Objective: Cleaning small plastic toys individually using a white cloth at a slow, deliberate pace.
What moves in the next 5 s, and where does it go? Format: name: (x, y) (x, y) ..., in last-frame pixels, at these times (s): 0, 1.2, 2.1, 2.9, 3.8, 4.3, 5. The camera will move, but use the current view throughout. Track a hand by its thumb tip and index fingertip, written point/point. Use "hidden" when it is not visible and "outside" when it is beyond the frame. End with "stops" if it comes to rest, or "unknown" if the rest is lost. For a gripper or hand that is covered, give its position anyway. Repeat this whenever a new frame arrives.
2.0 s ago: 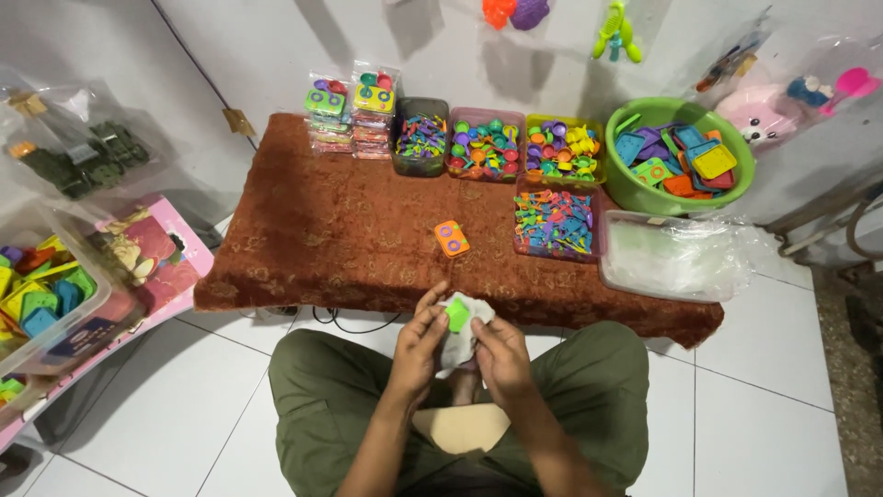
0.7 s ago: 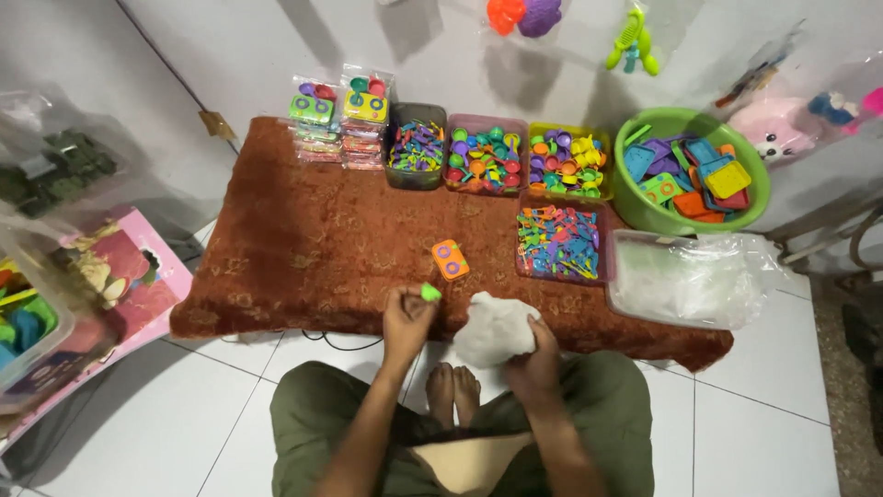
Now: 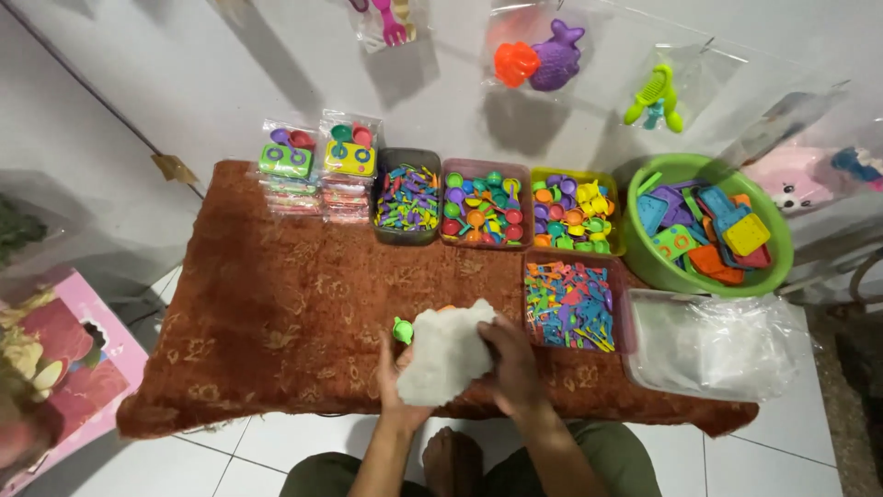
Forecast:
white cloth: (447, 353) (430, 338) (483, 434) outside outside outside outside
small red toy pan: hidden hidden (488, 401) outside hidden hidden hidden
left hand: (382, 326)/(447, 311) (364, 336)/(419, 320) (474, 423)/(472, 389) outside outside outside outside
right hand: (480, 326)/(487, 336) (523, 216)/(519, 218) (520, 399)/(516, 402) outside outside outside outside

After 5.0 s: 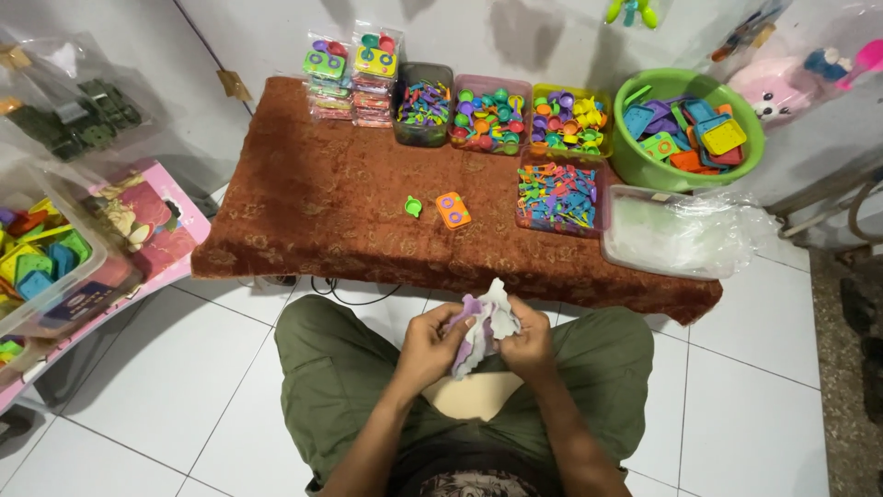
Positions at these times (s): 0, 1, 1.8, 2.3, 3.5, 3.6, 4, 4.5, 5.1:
white cloth: (483, 323) (481, 316) (485, 325) (481, 336) (485, 325) (483, 322) (484, 321) (479, 316) (452, 286)
left hand: (475, 319)/(476, 315) (470, 313)/(460, 309) (476, 315)/(475, 309) (477, 317)/(474, 315) (479, 321)/(475, 312) (474, 321)/(464, 317) (471, 325)/(467, 318) (465, 321)/(461, 315) (433, 294)/(440, 275)
right hand: (491, 329)/(489, 325) (489, 312)/(480, 316) (495, 323)/(490, 302) (477, 340)/(480, 314) (485, 315)/(482, 301) (476, 314)/(479, 302) (477, 312)/(481, 305) (480, 299)/(475, 298) (456, 286)/(458, 272)

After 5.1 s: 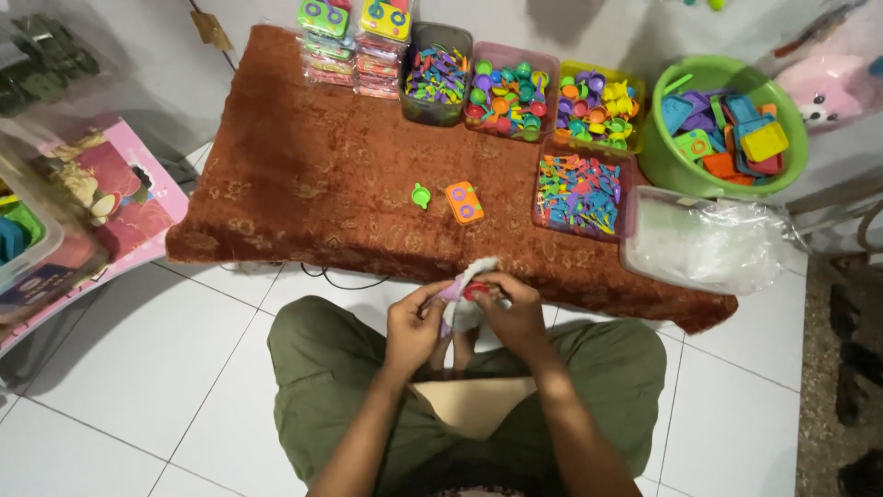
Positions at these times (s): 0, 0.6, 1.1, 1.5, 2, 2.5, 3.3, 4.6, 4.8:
white cloth: (465, 295) (410, 258) (439, 254) (428, 254) (422, 256) (442, 279) (470, 338) (472, 351) (472, 357)
small red toy pan: (476, 290) (494, 188) (495, 223) stops
purple toy cutlery piece: hidden hidden hidden hidden (452, 144) (442, 272) (470, 345) (473, 368) (486, 366)
left hand: (443, 302)/(452, 283) (370, 245)/(396, 232) (418, 254)/(426, 242) (416, 247)/(421, 241) (408, 264)/(417, 259) (433, 271)/(439, 290) (455, 324)/(450, 352) (459, 342)/(459, 362) (458, 344)/(457, 365)
right hand: (469, 294)/(472, 280) (491, 177)/(492, 166) (460, 101)/(464, 93) (462, 102)/(459, 94) (468, 136)/(461, 135) (454, 282)/(444, 278) (487, 358)/(475, 355) (487, 377)/(476, 373) (497, 368)/(484, 355)

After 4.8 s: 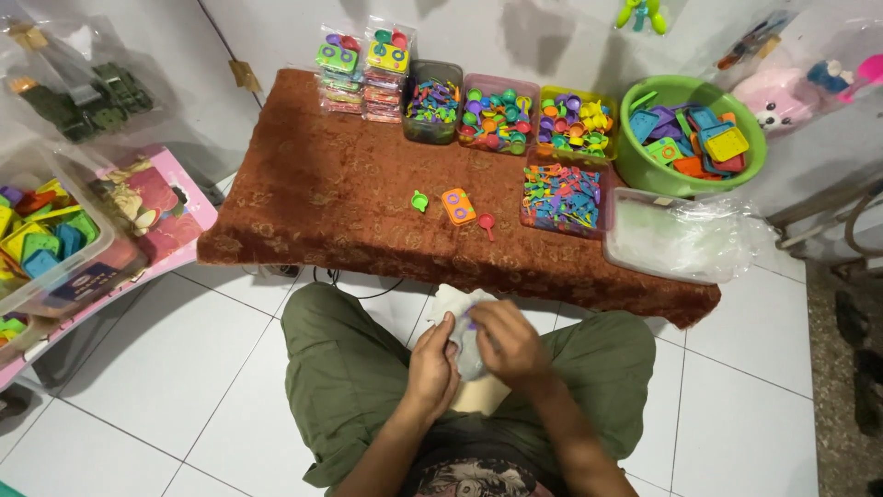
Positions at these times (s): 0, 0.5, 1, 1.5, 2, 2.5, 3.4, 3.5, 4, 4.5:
purple toy cutlery piece: (472, 324) (476, 311) (464, 319) (462, 326) (465, 319) (469, 311) (455, 316) (461, 315) (469, 314) (468, 309)
left hand: (450, 316)/(449, 334) (449, 314)/(441, 339) (448, 316)/(449, 330) (448, 316)/(442, 338) (451, 319)/(448, 334) (452, 317)/(439, 339) (449, 333)/(451, 332) (471, 328)/(472, 326) stops
right hand: (481, 325)/(470, 315) (485, 317)/(474, 308) (479, 323)/(467, 321) (477, 330)/(461, 328) (483, 323)/(468, 321) (483, 313)/(470, 308) (470, 337)/(476, 339) (472, 327)/(478, 325) (483, 332)/(489, 336) (485, 325)/(489, 332)

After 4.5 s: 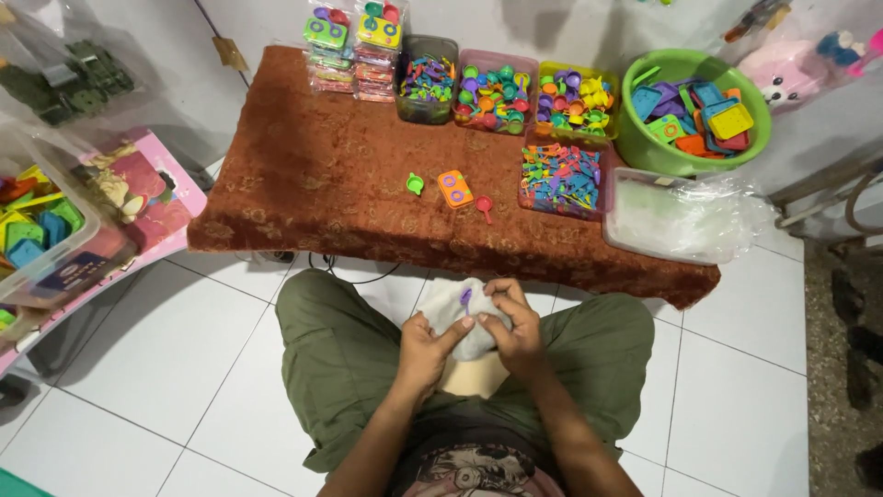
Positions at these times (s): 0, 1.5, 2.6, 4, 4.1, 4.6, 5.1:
white cloth: (462, 313) (461, 316) (464, 319) (454, 300) (448, 298) (405, 229) (439, 244)
purple toy cutlery piece: (465, 297) (468, 298) (471, 300) (454, 307) (450, 299) (486, 199) (478, 186)
left hand: (474, 321)/(464, 316) (463, 308)/(465, 317) (462, 303)/(466, 307) (438, 301)/(437, 329) (436, 299)/(427, 327) (392, 229)/(394, 226) (420, 237)/(432, 232)
right hand: (482, 313)/(486, 320) (474, 312)/(468, 313) (470, 313)/(467, 315) (463, 314)/(454, 316) (466, 304)/(452, 304) (484, 199)/(480, 195) (425, 98)/(420, 93)

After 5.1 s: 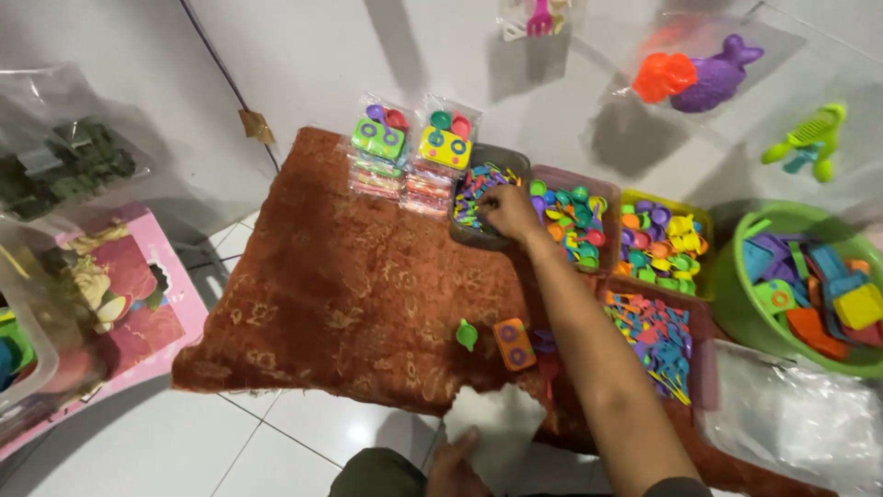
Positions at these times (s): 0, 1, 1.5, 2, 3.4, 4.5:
white cloth: (495, 428) (468, 416) outside outside outside outside
yellow toy cutlery piece: hidden (484, 389) outside outside outside outside
left hand: (474, 423)/(483, 398) (446, 414)/(459, 397) (491, 488)/outside outside outside outside
right hand: (481, 211)/(476, 204) (496, 391)/(499, 385) outside outside outside outside

